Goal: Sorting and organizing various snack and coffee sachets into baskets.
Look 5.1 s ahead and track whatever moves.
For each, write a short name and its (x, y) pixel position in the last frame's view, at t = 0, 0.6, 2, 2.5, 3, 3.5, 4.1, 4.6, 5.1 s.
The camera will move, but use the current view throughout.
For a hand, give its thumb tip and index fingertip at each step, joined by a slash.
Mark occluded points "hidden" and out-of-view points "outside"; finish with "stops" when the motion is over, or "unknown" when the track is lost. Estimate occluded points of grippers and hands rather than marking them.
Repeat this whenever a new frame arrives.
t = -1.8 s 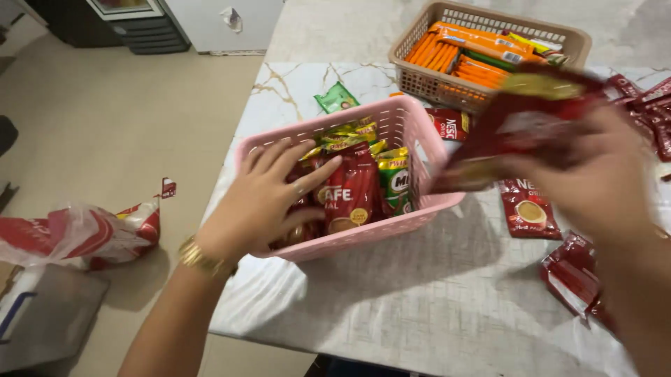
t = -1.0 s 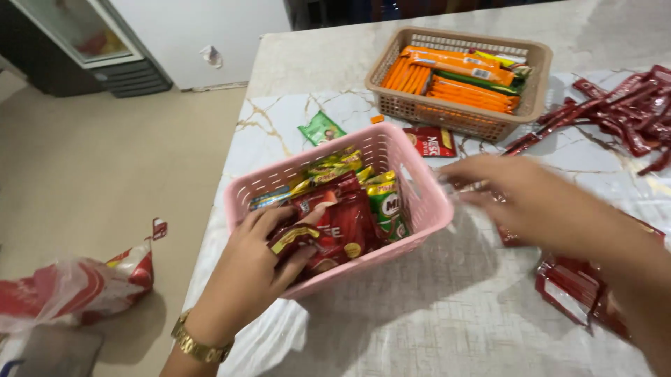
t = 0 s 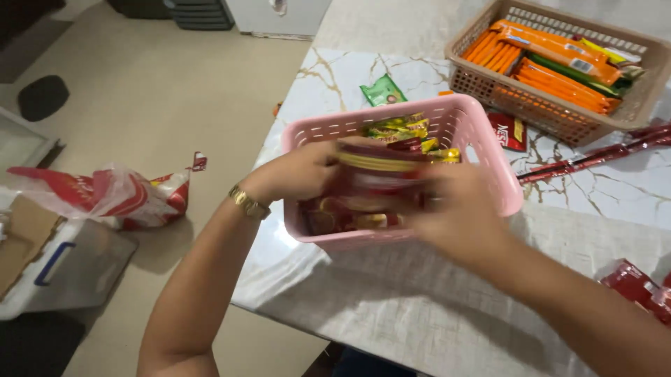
small red Nescafe Original sachet: (380, 180) (378, 172) (376, 223) hidden hidden hidden hidden hidden hidden
red Nescafe twin pack sachet: (632, 286) (632, 286) (455, 158) (358, 212) hidden hidden hidden hidden hidden
red Nescafe twin pack sachet: outside outside outside outside outside (599, 214) (380, 209) hidden hidden
small red Nescafe Original sachet: hidden hidden hidden hidden outside outside outside outside (627, 243)
left hand: (368, 182)/(388, 151) (352, 225)/(366, 154) (367, 195)/(377, 157) (349, 192)/(367, 137) (365, 215)/(384, 157) (364, 190)/(372, 157) (339, 172)/(345, 129) (432, 210)/(455, 170) (398, 203)/(404, 168)
right hand: (392, 208)/(387, 187) (382, 230)/(347, 212) (483, 196)/(506, 175) (430, 221)/(401, 216) outside (614, 216)/(597, 202) (436, 216)/(418, 157) (651, 296)/outside (638, 246)/(630, 229)

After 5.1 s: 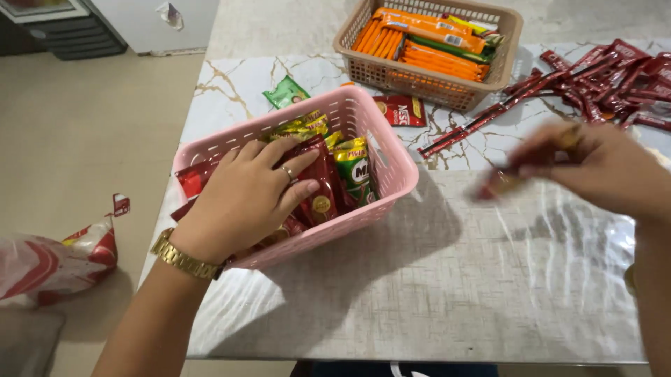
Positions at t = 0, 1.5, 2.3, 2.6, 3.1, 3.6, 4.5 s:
small red Nescafe Original sachet: (514, 176) (360, 181) (360, 181) (360, 181) hidden hidden hidden
red Nescafe coffee sachet: hidden hidden (290, 134) (418, 86) (365, 164) (365, 168) hidden
left hand: (312, 188)/(313, 151) (256, 160)/(259, 131) (275, 132)/(267, 115) (357, 84)/(343, 91) (317, 148)/(327, 144) (312, 200)/(309, 204) (268, 206)/(261, 133)
right hand: (524, 177)/(516, 165) (331, 156)/(315, 145) (385, 141)/(352, 61) (441, 80)/(411, 65) (381, 152)/(360, 145) (363, 133)/(355, 130) (339, 166)/(324, 133)

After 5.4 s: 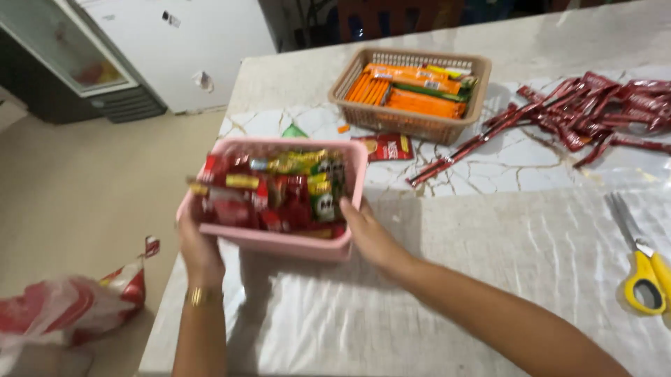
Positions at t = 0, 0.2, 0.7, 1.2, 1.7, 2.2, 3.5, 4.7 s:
pink plastic basket: (277, 196) (271, 181) (297, 171) (283, 204) (284, 177) (275, 184) (272, 174) (285, 186)
red Nescafe sachet with cup picture: (384, 148) (384, 148) (384, 148) (384, 148) (384, 148) (384, 148) (408, 123) (396, 120)
yellow-handled scissors: (642, 257) (642, 257) (642, 257) (642, 257) (642, 257) (648, 274) hidden (612, 218)
left hand: (186, 202)/(205, 184) (186, 218)/(191, 192) (304, 253)/(243, 233) (330, 230)/(341, 211) (401, 274)/(411, 272) (379, 232)/(376, 193) (302, 252)/(282, 213) (283, 246)/(285, 221)
right hand: (348, 200)/(343, 191) (353, 158)/(344, 164) (394, 151)/(375, 152) (523, 171)/(510, 169) (567, 171)/(574, 166) (620, 267)/(652, 247) (418, 127)/(410, 116) (414, 115)/(414, 110)

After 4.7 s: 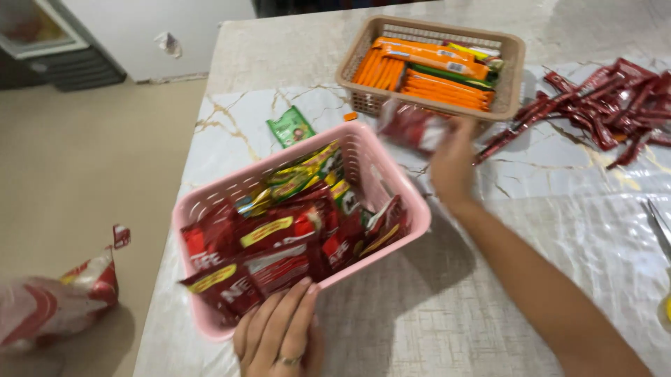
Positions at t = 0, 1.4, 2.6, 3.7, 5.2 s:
pink plastic basket: (302, 228) (274, 215) stops
red Nescafe sachet with cup picture: (415, 127) (396, 140) stops
yellow-handled scissors: (664, 251) (664, 251) outside outside (667, 320)
long strip of red Nescafe sticks: (508, 134) (508, 134) (536, 135) (548, 327) (537, 270)
left hand: (307, 314)/(310, 288) outside/(552, 319) (480, 157)/(479, 144) (507, 372)/(514, 317) (482, 319)/(469, 332)
right hand: (447, 129)/(447, 122) (573, 159)/(578, 145) outside outside (487, 326)/(480, 325)

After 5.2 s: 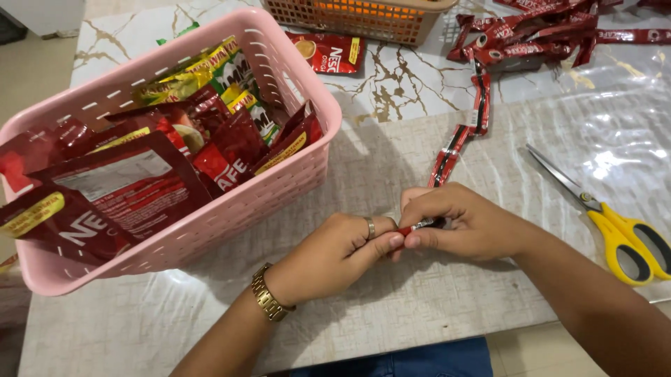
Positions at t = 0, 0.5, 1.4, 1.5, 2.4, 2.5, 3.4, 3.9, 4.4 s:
long strip of red Nescafe sticks: (446, 168) (437, 165) (449, 169) (433, 194) (478, 190) (483, 193) (497, 179) (498, 165) (490, 163)
single red Nescafe stick: hidden hidden hidden hidden hidden hidden (392, 250) (380, 228) (362, 124)
left hand: (399, 241)/(389, 258) (389, 236)/(386, 256) (380, 228)/(382, 215) (371, 220)/(374, 208) (408, 262)/(393, 251) (404, 251)/(399, 257) (396, 235)/(400, 257) (380, 219)/(381, 227) (391, 227)/(387, 223)
right hand: (407, 249)/(403, 250) (405, 242)/(408, 249) (404, 241)/(391, 183) (413, 228)/(400, 191) (411, 259)/(412, 255) (410, 259)/(413, 259) (404, 250)/(404, 252) (418, 227)/(410, 224) (404, 222)/(395, 185)

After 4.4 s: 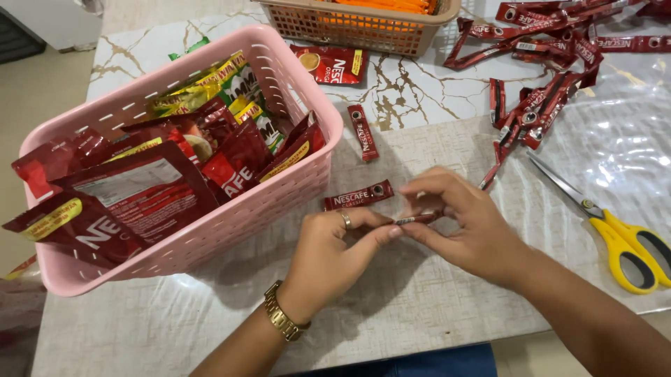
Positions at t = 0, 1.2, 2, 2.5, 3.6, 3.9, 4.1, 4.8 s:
long strip of red Nescafe sticks: (493, 173) (488, 174) (478, 176) (497, 167) (502, 173) (494, 172) (485, 183) (462, 190)
single red Nescafe stick: (358, 196) (358, 196) (358, 196) (384, 199) (359, 193) stops
single red Nescafe stick: hidden hidden (399, 248) (389, 199) (367, 220) stops
left hand: (397, 233)/(393, 230) (394, 236)/(388, 231) (401, 230)/(401, 255) (376, 219)/(380, 182) (393, 236)/(384, 221) (373, 232)/(348, 224) (428, 257)/(405, 224) (407, 249)/(410, 273)
right hand: (410, 229)/(401, 193) (406, 239)/(403, 226) (417, 249)/(420, 239) (431, 227)/(410, 209) (426, 251)/(422, 239) (432, 242)/(429, 233) (425, 249)/(424, 240) (418, 257)/(411, 256)

